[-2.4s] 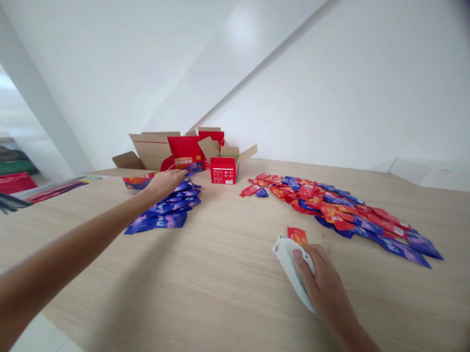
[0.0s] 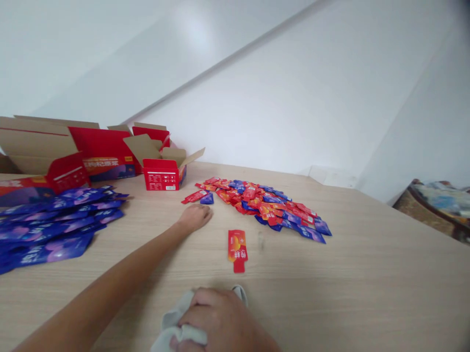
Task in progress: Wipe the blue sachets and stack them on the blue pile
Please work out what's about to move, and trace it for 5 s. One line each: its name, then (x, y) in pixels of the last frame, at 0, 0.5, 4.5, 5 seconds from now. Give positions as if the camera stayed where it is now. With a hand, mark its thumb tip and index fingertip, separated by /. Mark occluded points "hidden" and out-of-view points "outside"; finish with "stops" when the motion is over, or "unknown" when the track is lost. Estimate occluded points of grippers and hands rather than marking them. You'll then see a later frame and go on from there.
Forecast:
white wiping cloth: (178, 326) (181, 326) (183, 285) (168, 310)
blue sachet: (207, 199) (210, 197) hidden outside
left hand: (212, 216)/(211, 209) (213, 202)/(210, 196) unknown
right hand: outside/(177, 333) outside/(177, 345) (180, 294)/(187, 289) (162, 325)/(174, 316)

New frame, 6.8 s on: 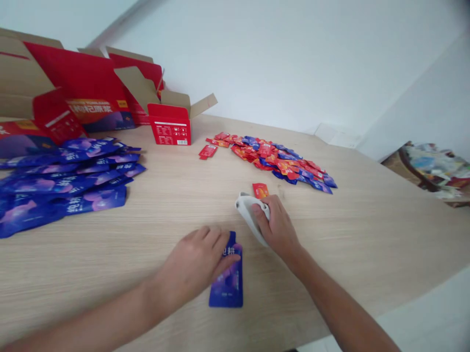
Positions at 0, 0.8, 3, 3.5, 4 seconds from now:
white wiping cloth: (251, 215) (262, 214) (225, 226) (224, 234) (218, 279)
blue sachet: (228, 275) (244, 275) hidden (235, 284) (236, 251)
left hand: (236, 257)/(228, 244) (235, 243)/(232, 243) unknown
right hand: (256, 208)/(257, 207) (269, 203)/(267, 202) (225, 235)/(226, 227) (224, 246)/(227, 238) (222, 297)/(225, 283)

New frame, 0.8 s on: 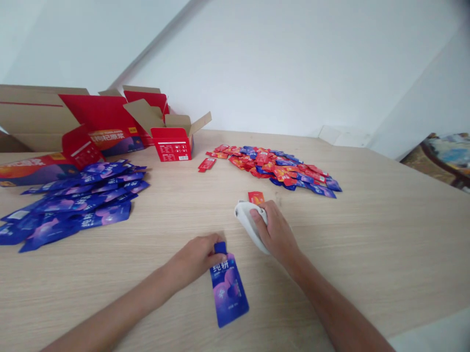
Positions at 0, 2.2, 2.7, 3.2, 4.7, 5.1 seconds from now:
white wiping cloth: (250, 223) (217, 236) (216, 244) (206, 290) (243, 224) (248, 227)
blue sachet: (228, 286) hidden (217, 294) (219, 261) (227, 278) (229, 268)
right hand: (255, 212)/(255, 211) (216, 246)/(218, 238) (215, 256)/(219, 248) (208, 309)/(213, 294) (246, 217)/(247, 214) (250, 216)/(251, 214)

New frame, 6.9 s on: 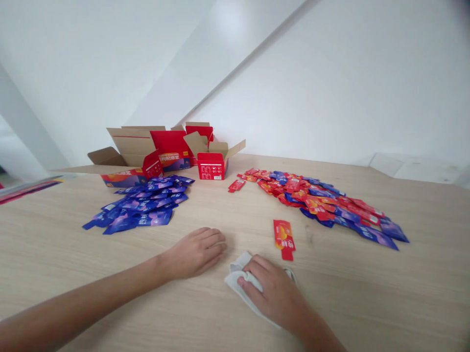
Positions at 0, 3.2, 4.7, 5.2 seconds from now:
white wiping cloth: (244, 279) (237, 281) (258, 264) (216, 285)
left hand: (219, 254)/(227, 249) (267, 190)/(265, 187) unknown
right hand: (244, 279)/(243, 277) (233, 302)/(237, 286) (257, 255)/(257, 252) (212, 303)/(218, 289)

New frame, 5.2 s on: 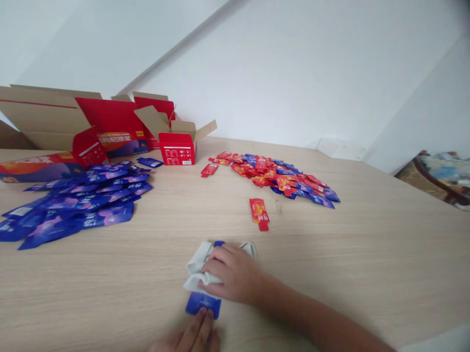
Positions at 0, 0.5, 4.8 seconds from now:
white wiping cloth: (201, 270) (194, 287) (229, 228)
right hand: (199, 287)/(203, 273) (197, 297)/(201, 284) (231, 223)/(232, 220)

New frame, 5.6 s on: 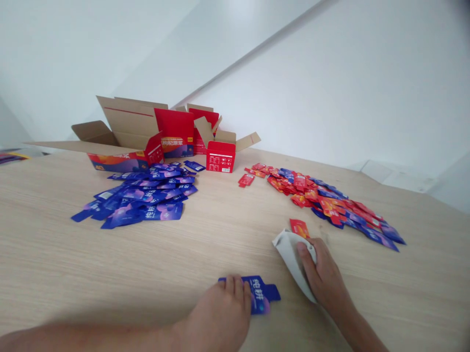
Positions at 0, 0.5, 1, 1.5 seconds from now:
blue sachet: (253, 294) (244, 230) (199, 177) (205, 169)
left hand: (241, 310)/(248, 288) (229, 238)/(227, 240) (203, 174)/(199, 175) (208, 158)/(206, 159)
right hand: (301, 246)/(300, 246) (307, 243)/(304, 243) (301, 247)/(297, 246) (295, 254)/(291, 249)

